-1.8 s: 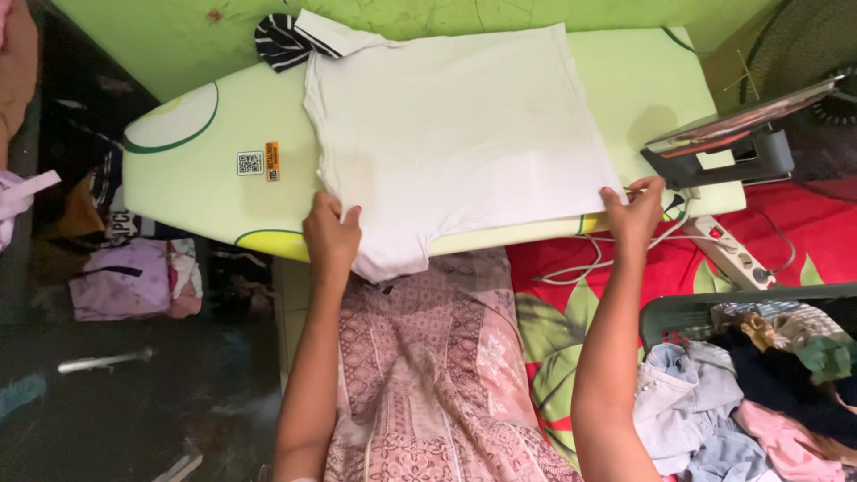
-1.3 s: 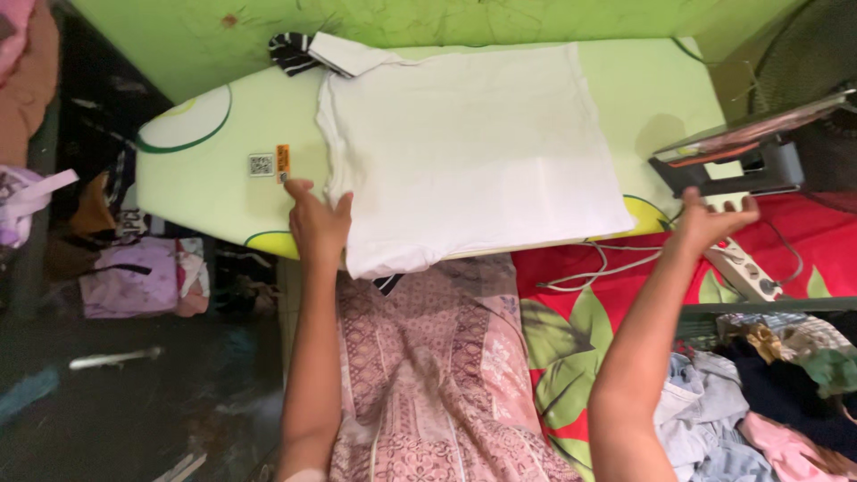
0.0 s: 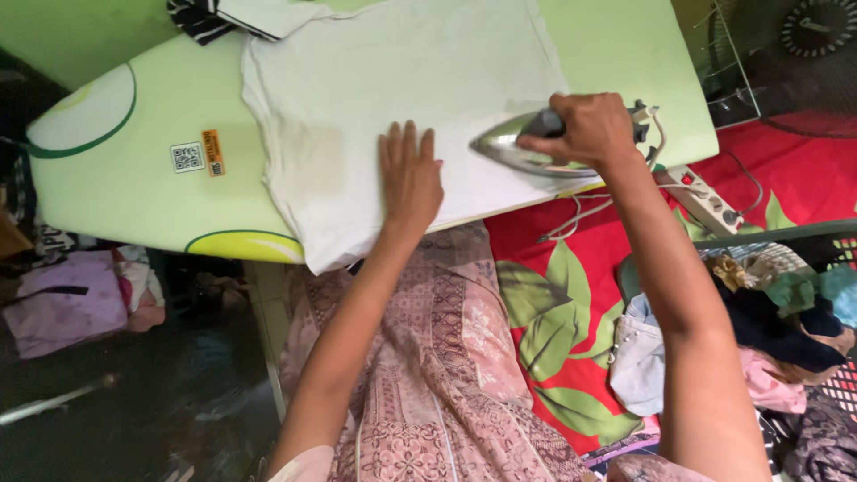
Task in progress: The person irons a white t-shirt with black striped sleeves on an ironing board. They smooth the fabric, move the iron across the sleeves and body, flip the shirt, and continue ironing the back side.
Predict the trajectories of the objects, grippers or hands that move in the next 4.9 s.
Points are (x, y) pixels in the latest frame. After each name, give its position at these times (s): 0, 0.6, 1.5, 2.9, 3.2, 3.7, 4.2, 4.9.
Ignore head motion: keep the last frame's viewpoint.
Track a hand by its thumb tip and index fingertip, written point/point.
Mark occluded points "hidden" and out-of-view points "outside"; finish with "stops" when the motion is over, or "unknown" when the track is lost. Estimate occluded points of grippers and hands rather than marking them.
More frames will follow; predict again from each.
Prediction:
dark gray and chrome iron: (556, 143) (563, 151) (563, 158) (482, 180) (471, 179) (426, 180) (388, 183) (399, 167)
left hand: (434, 161)/(421, 130) (452, 161)/(436, 124) (454, 160)/(437, 123) (368, 166)/(353, 135) (353, 169)/(351, 138) (291, 176)/(255, 177) (277, 172)/(264, 187) (273, 175)/(263, 191)
right hand: (520, 146)/(564, 126) (530, 158)/(574, 136) (528, 154)/(567, 138) (438, 187)/(482, 164) (428, 189)/(471, 162) (378, 179)/(421, 152) (338, 192)/(383, 164) (344, 165)/(387, 136)

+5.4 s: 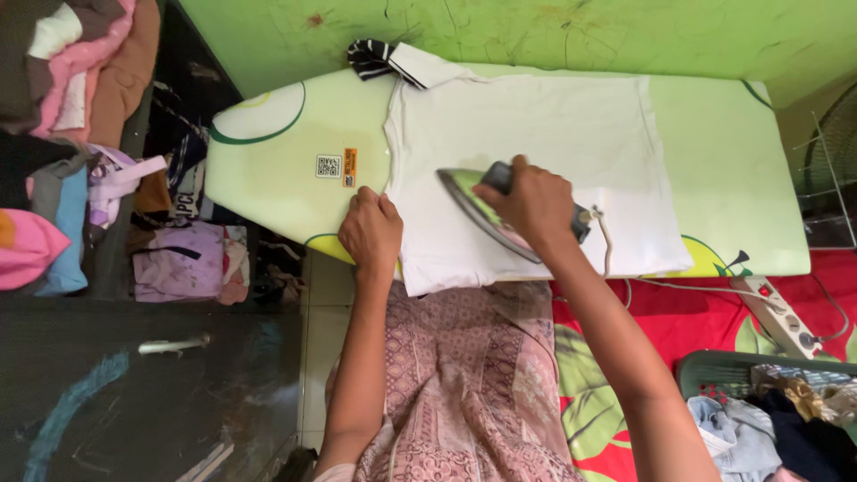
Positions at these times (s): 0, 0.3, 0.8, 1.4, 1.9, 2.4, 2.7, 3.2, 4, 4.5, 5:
dark gray and chrome iron: (509, 210) (481, 182) (447, 184) (435, 173) (447, 158) (442, 138) (446, 152) (468, 149) (505, 146) (525, 144) (563, 154)
left hand: (385, 197)/(375, 206) (389, 199)/(382, 211) (394, 196)/(387, 204) (384, 182)/(383, 183) (396, 116)/(388, 120) (392, 119)/(390, 122) (389, 121)/(388, 122) (396, 124)/(398, 110) (446, 125)/(422, 88) (475, 133)/(457, 99) (483, 140)/(461, 103)
right hand: (474, 192)/(513, 181) (469, 135)/(488, 113) (438, 132)/(446, 124) (420, 126)/(419, 112) (433, 109)/(434, 97) (425, 88)/(425, 80) (427, 105)/(426, 93) (451, 100)/(457, 92) (497, 102)/(500, 93) (520, 101)/(522, 91) (563, 111)/(563, 101)

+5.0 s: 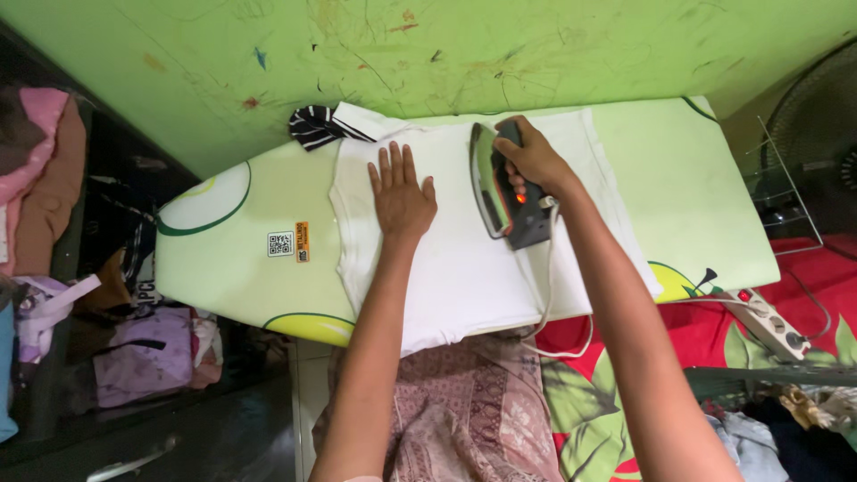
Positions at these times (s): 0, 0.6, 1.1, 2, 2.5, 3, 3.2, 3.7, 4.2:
dark gray and chrome iron: (508, 183) (539, 204) (575, 165) (624, 168) (564, 192) (628, 224) (639, 243) (645, 265) (619, 229)
left hand: (429, 179)/(402, 146) (465, 168)/(449, 133) (470, 167)/(453, 133) (472, 169)/(454, 135) (467, 169)/(455, 136) (467, 175)/(459, 142) (477, 212)/(466, 175) (480, 230)/(468, 191) (479, 230)/(468, 193)
right hand: (499, 143)/(499, 132) (522, 166)/(545, 147) (558, 136)/(590, 120) (612, 135)/(648, 125) (551, 164)/(582, 149) (618, 193)/(657, 184) (631, 212)/(671, 206) (626, 252)/(662, 234) (584, 231)/(618, 204)

